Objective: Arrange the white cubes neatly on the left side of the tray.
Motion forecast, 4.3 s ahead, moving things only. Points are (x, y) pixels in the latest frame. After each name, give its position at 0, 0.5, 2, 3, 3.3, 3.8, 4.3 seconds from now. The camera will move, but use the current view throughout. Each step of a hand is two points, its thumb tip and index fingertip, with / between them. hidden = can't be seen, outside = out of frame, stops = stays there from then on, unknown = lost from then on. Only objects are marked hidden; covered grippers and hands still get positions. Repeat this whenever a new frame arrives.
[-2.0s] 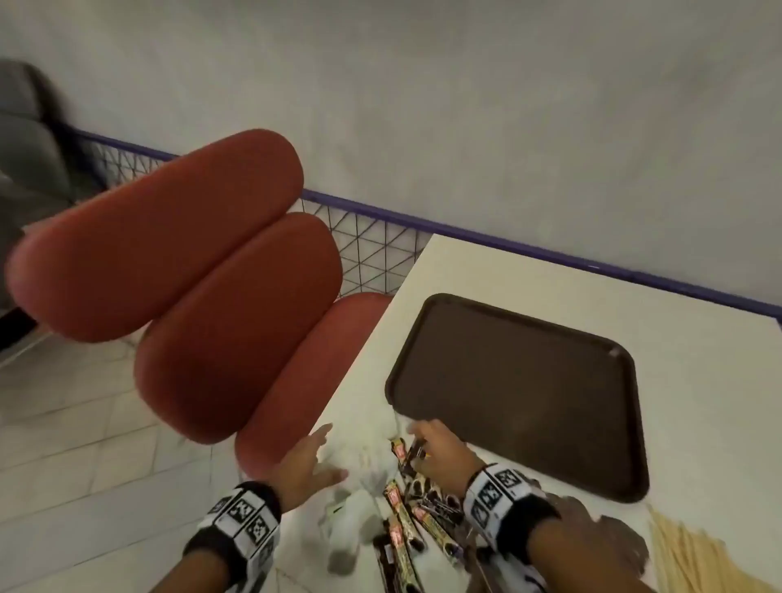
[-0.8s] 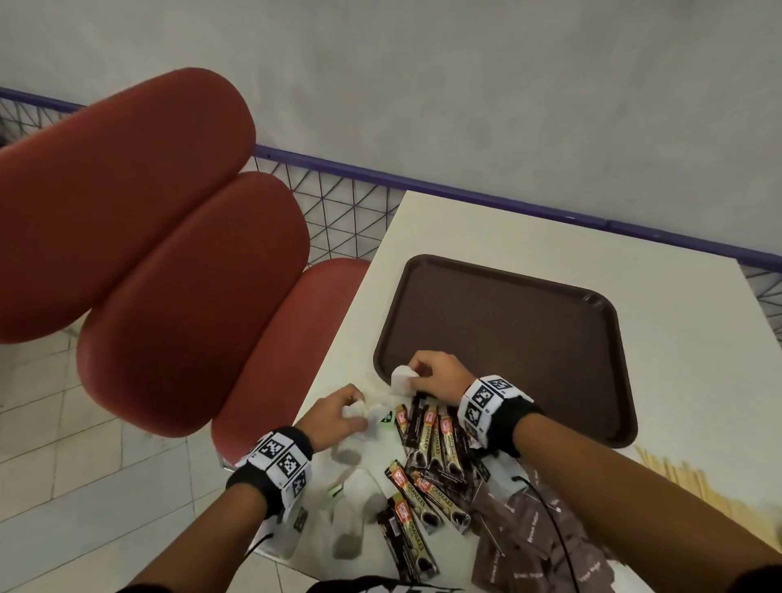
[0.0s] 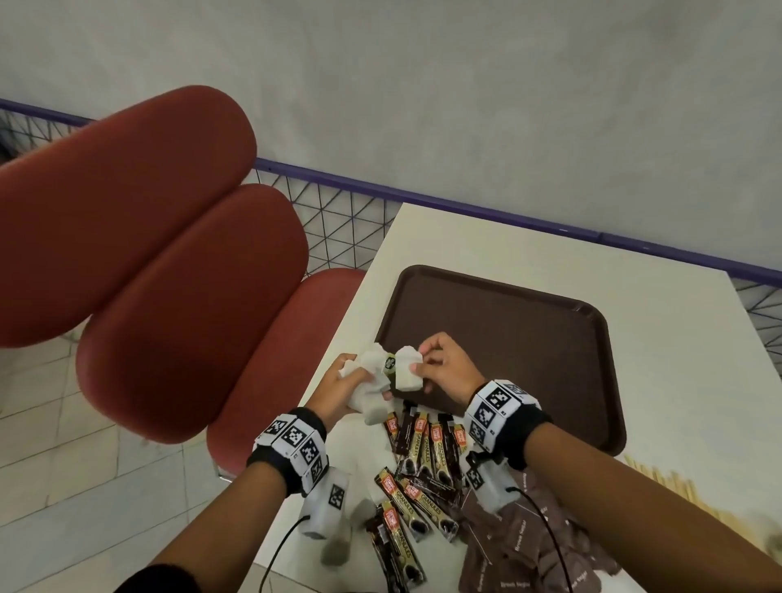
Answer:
white cube: (408, 369) (441, 311) (419, 272) stops
handful of white cubes: (369, 383) (365, 356) (366, 342) (359, 348) (340, 347) (327, 343) (345, 334)
white cube: hidden hidden hidden (414, 299) (425, 285) (410, 288) (412, 279)
left hand: (377, 374)/(369, 363) (373, 353)/(360, 340) (377, 336)/(371, 328) (368, 340)/(365, 333) (348, 335)/(345, 333) (334, 331)/(331, 330) (352, 323)/(348, 319)
right hand: (411, 364)/(420, 354) (448, 316)/(446, 306) (397, 306)/(393, 302) (418, 297)/(422, 291) (433, 283)/(438, 272) (419, 283)/(417, 276) (398, 300)/(398, 296)

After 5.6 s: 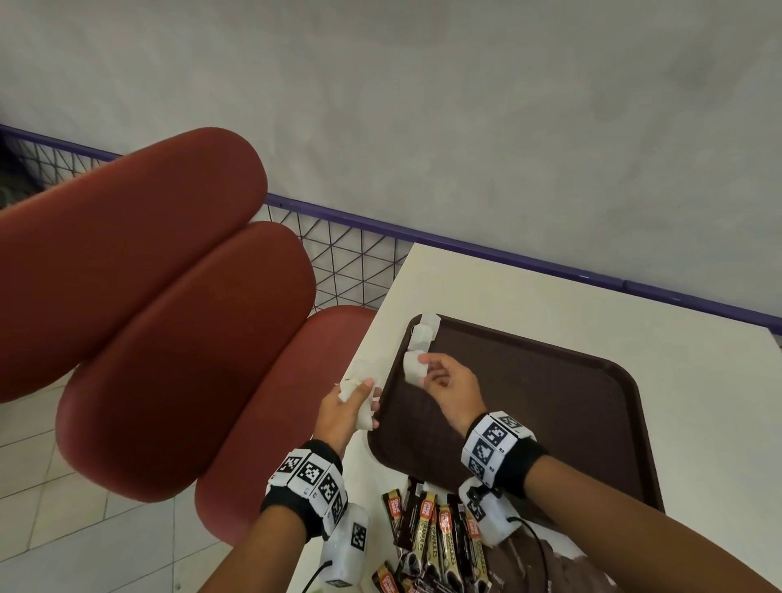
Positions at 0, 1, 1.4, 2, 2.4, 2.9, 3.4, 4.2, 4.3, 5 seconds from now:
handful of white cubes: (359, 397) (330, 403) (349, 407) (358, 413) (360, 414) (338, 410) (329, 410) (348, 403) (348, 405) (336, 419)
white cube: (415, 367) (416, 346) stops
white cube: hidden hidden hidden (376, 399) (415, 368) (421, 354) (413, 356) stops
white cube: hidden hidden hidden hidden hidden hidden (344, 405) (369, 397) (370, 399) (424, 378)
left hand: (373, 382)/(375, 383) (340, 395)/(335, 389) (358, 394)/(354, 388) (370, 400)/(363, 394) (364, 404)/(361, 399) (346, 399)/(344, 396) (335, 398)/(334, 395) (358, 390)/(357, 386) (359, 391)/(358, 388) (349, 387)/(345, 397)
right hand: (426, 382)/(418, 362) (430, 356)/(425, 341) (421, 369)/(408, 365) (400, 393)/(384, 387) (423, 380)/(418, 363) (437, 359)/(425, 343) (425, 364)/(419, 351) (405, 383)/(399, 381) (397, 390)/(390, 386) (434, 380)/(428, 368)

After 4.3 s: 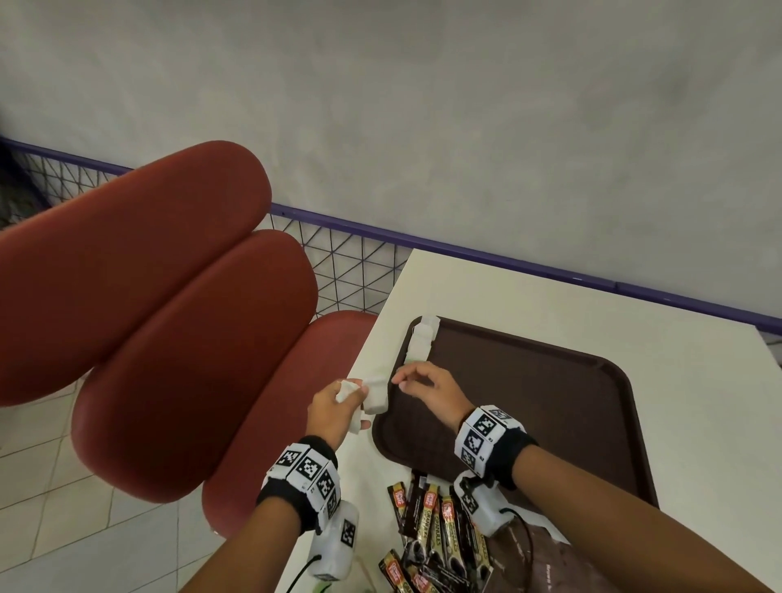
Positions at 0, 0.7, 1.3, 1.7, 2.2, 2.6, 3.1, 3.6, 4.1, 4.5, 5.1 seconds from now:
handful of white cubes: (354, 401) (343, 415) (337, 414) (341, 408) (364, 404) (370, 399) hidden hidden hidden hidden hidden
white cube: (375, 395) (426, 376) (413, 364) stops
white cube: hidden hidden hidden hidden hidden (386, 399) (410, 376) (406, 373) stops
white cube: hidden hidden hidden hidden hidden hidden (353, 396) (335, 398) (349, 396) (371, 397) (412, 385)
left hand: (364, 388)/(363, 385) (355, 385)/(350, 394) (338, 416)/(348, 405) (349, 401)/(350, 396) (378, 398)/(372, 391) (381, 400)/(377, 389) (359, 392)/(363, 390) (337, 399)/(336, 392) (344, 396)/(349, 391) (362, 394)/(360, 390) (347, 398)/(348, 392)
right hand: (401, 386)/(394, 382) (436, 378)/(429, 366) (427, 370)/(420, 356) (423, 370)/(415, 356) (392, 393)/(389, 386) (404, 398)/(392, 387) (422, 381)/(412, 374) (419, 377)/(409, 370) (417, 383)/(409, 369) (408, 402)/(387, 398) (425, 389)/(415, 380)

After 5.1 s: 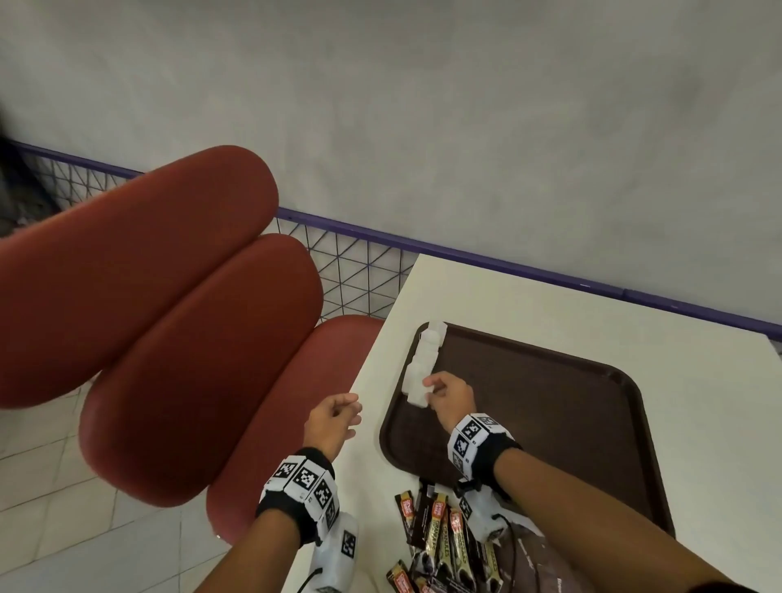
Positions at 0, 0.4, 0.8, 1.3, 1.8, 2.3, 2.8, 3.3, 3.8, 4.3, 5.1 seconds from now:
handful of white cubes: hidden hidden outside outside outside (336, 517) (350, 466) (345, 461) (340, 455) (350, 451) (353, 446)
white cube: hidden hidden hidden outside outside (377, 483) (377, 459) (417, 406) (409, 402) stops
left hand: (354, 404)/(355, 398) (336, 422)/(339, 413) (345, 441)/(349, 436) (336, 560)/(334, 544) outside (328, 522)/(321, 506) (348, 470)/(349, 453) (341, 460)/(341, 449) (335, 454)/(338, 445) (356, 448)/(349, 436) (355, 438)/(359, 437)
right hand: (432, 396)/(422, 387) (423, 393)/(413, 381) (422, 402)/(413, 376) (371, 563)/(359, 521) (368, 575)/(364, 566) (392, 479)/(393, 472) (391, 456)/(397, 453) (428, 409)/(420, 401) (425, 407)/(408, 399) (411, 413)/(403, 401) (437, 424)/(422, 412)

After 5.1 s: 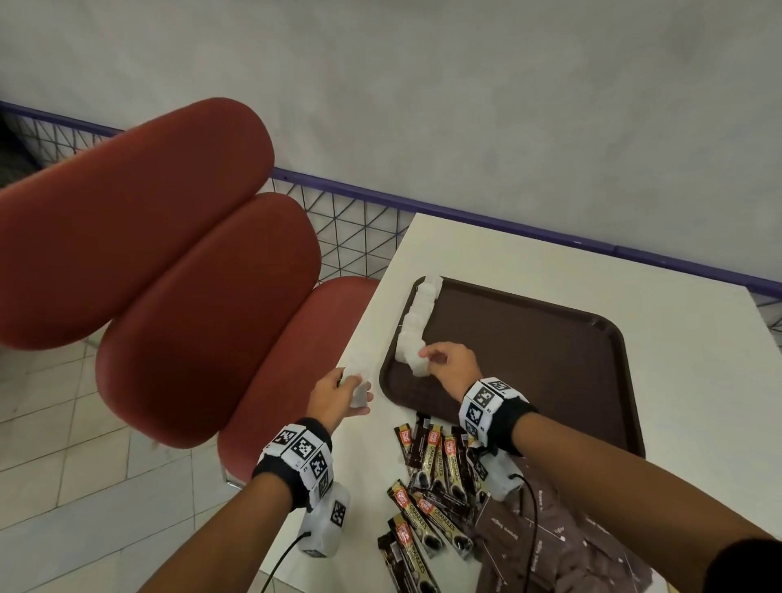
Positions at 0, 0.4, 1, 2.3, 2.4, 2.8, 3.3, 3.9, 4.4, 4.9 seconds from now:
white cube: (418, 361) (408, 357) (402, 360) (402, 359) (402, 359) hidden hidden hidden hidden hidden
white cube: hidden hidden hidden (408, 370) (407, 369) (396, 359) stops
white cube: hidden hidden hidden (348, 377) (346, 377) (339, 376) (350, 380) (391, 371) (410, 377) (399, 380)
left hand: (357, 377)/(361, 376) (348, 381)/(345, 382) (350, 386)/(341, 380) (346, 389)/(349, 387) (344, 388)/(347, 387) (341, 386)/(339, 381) (346, 380)/(347, 380) (372, 385)/(372, 382) (358, 410)/(360, 402) (361, 432)/(371, 425)
right hand: (434, 364)/(420, 354) (428, 363)/(414, 351) (415, 362)/(407, 353) (421, 371)/(413, 366) (421, 370)/(412, 366) (415, 365)/(405, 355) (406, 368)/(399, 358) (411, 375)/(399, 367) (425, 383)/(413, 375) (415, 383)/(405, 376)

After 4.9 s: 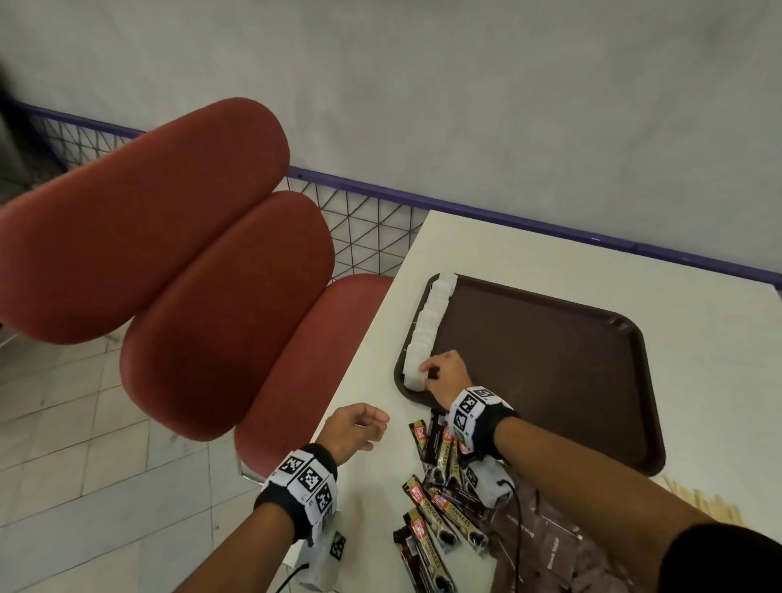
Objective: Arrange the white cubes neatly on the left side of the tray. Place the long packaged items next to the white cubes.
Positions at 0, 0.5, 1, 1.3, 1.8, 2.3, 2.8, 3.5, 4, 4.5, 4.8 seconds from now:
bunch of black and gold stick packets: (445, 449) (445, 449) (449, 451) (447, 447) (443, 443) (433, 440) (464, 416) (474, 424) (488, 418) (434, 390) (418, 369)
left hand: (377, 428)/(386, 421) (420, 451)/(409, 426) (432, 446)/(413, 416) (437, 454)/(424, 418) (425, 436)/(427, 428) (419, 444)/(431, 442) (410, 396)/(422, 401) (478, 374)/(504, 405) (503, 403)/(509, 404) (455, 377)/(454, 372) (439, 356)/(433, 350)
right hand: (430, 380)/(420, 373) (492, 442)/(486, 433) (475, 448)/(475, 420) (453, 442)/(471, 417) (427, 464)/(460, 408) (438, 466)/(432, 400) (453, 429)/(469, 369) (446, 420)/(472, 377) (468, 425)/(487, 367) (458, 407)/(468, 374) (449, 387)/(451, 391)

